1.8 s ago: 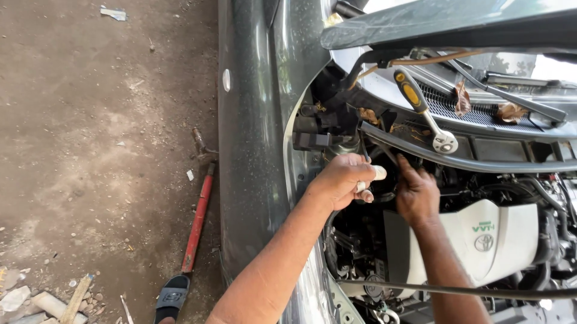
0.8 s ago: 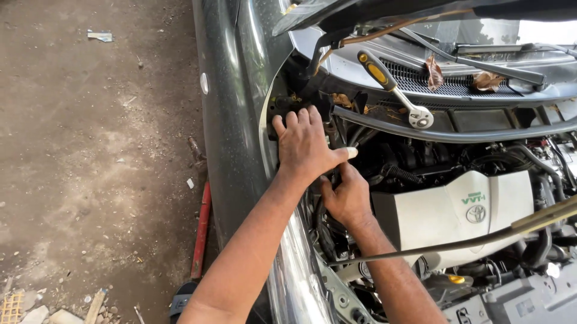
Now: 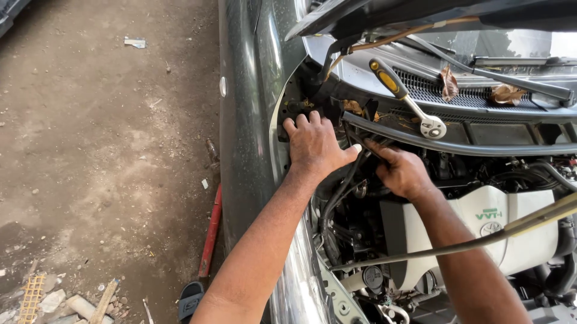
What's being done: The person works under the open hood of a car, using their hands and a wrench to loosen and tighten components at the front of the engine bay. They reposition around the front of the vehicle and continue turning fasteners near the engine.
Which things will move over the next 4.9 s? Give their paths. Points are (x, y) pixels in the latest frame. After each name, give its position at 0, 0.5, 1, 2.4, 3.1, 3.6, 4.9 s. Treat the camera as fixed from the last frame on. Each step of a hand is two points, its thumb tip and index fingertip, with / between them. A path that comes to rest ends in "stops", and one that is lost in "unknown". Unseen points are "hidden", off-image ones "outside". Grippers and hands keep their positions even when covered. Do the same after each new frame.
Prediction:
dark steel open-end wrench: (371, 149) (366, 162) (343, 168) (348, 170) (380, 146) (354, 163) (368, 159)
right hand: (377, 170)/(369, 142) (370, 175)/(367, 148) (318, 190)/(333, 167) (327, 188)/(348, 159) (392, 161)/(389, 144) (341, 185)/(355, 159) (373, 174)/(371, 152)

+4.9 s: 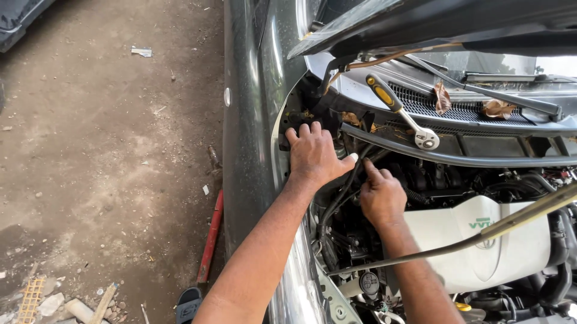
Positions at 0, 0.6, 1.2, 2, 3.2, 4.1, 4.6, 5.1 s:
dark steel open-end wrench: (362, 167) (351, 175) (372, 155) (351, 172) (363, 167) (378, 157) (361, 171) (350, 176)
right hand: (368, 182)/(366, 161) (342, 194)/(347, 171) (387, 167)/(378, 149) (342, 184)/(353, 163) (366, 184)/(366, 162) (388, 176)/(384, 158) (361, 187)/(364, 169) (334, 195)/(348, 170)

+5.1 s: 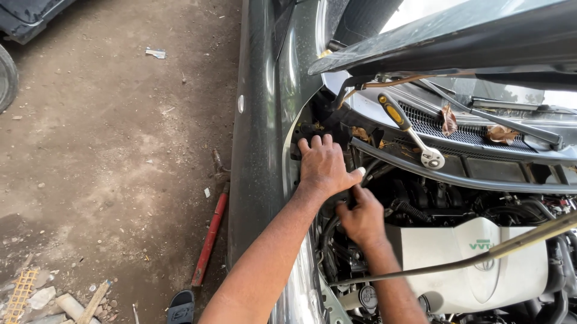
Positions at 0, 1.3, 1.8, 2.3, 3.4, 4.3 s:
dark steel open-end wrench: (353, 187) (374, 180) (374, 178) (350, 188) (356, 184) (365, 185)
right hand: (337, 205)/(352, 182) (378, 195)/(378, 172) (382, 188)/(381, 173) (334, 201)/(343, 191) (350, 191)/(359, 173) (360, 200)/(367, 180)

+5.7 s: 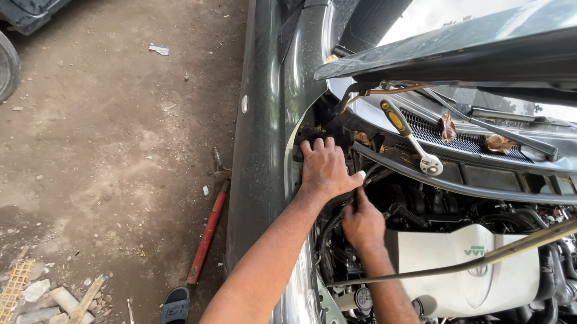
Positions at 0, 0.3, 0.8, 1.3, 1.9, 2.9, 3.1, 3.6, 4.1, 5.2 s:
dark steel open-end wrench: (355, 193) (348, 193) (364, 187) (371, 186) (345, 194) (370, 179) (359, 188) (374, 175) (373, 184) (385, 180)
right hand: (347, 206)/(361, 184) (336, 202)/(351, 185) (364, 203)/(367, 177) (374, 201)/(374, 181) (328, 205)/(347, 188) (376, 194)/(377, 177) (352, 197)/(362, 181) (381, 191)/(380, 177) (376, 197)/(378, 184) (397, 198)/(394, 182)

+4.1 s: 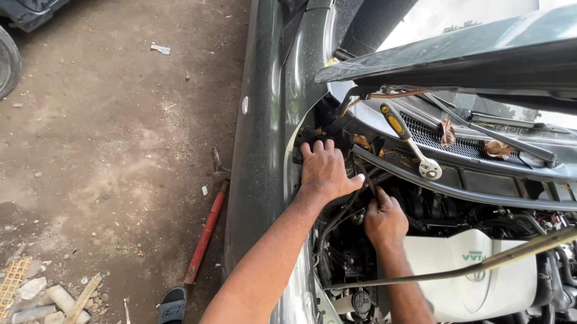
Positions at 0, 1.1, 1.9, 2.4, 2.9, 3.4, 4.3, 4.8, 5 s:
dark steel open-end wrench: (371, 186) (383, 182) (394, 205) (413, 317) (348, 255) (356, 205) (358, 190) (353, 180) (353, 179)
left hand: (361, 181)/(331, 159) (362, 184)/(333, 161) (363, 182)/(336, 159) (350, 190)/(346, 148) (341, 191)/(346, 160) (343, 173)/(335, 164) (342, 153)/(334, 143) (345, 185)/(339, 136) (351, 181)/(336, 136)
right hand: (374, 199)/(376, 186) (395, 200)/(392, 184) (399, 232)/(398, 223) outside (328, 263)/(338, 264) (360, 222)/(362, 213) (365, 193)/(363, 190) (359, 185)/(357, 178) (362, 179)/(360, 175)

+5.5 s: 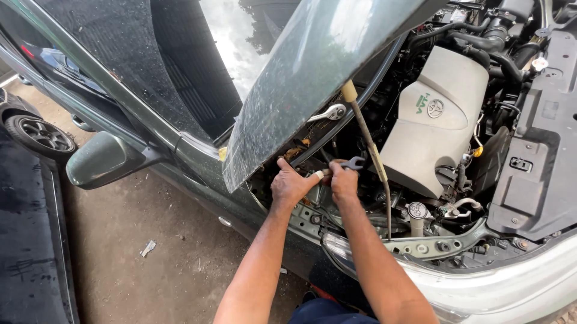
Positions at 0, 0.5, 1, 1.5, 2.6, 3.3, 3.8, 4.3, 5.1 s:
left hand: (322, 175)/(278, 160) (321, 173)/(281, 161) (320, 172)/(303, 158) (322, 171)/(294, 158) (321, 174)/(307, 158) (324, 173)/(299, 156) (325, 172)/(295, 157) (324, 173)/(300, 160) (319, 170)/(304, 156)
right hand: (332, 163)/(333, 162) (328, 172)/(323, 172) (328, 165)/(325, 164) (329, 165)/(325, 164) (317, 149)/(317, 141) (339, 159)/(333, 163) (335, 167)/(326, 168) (332, 172)/(326, 169) (329, 163)/(321, 164)

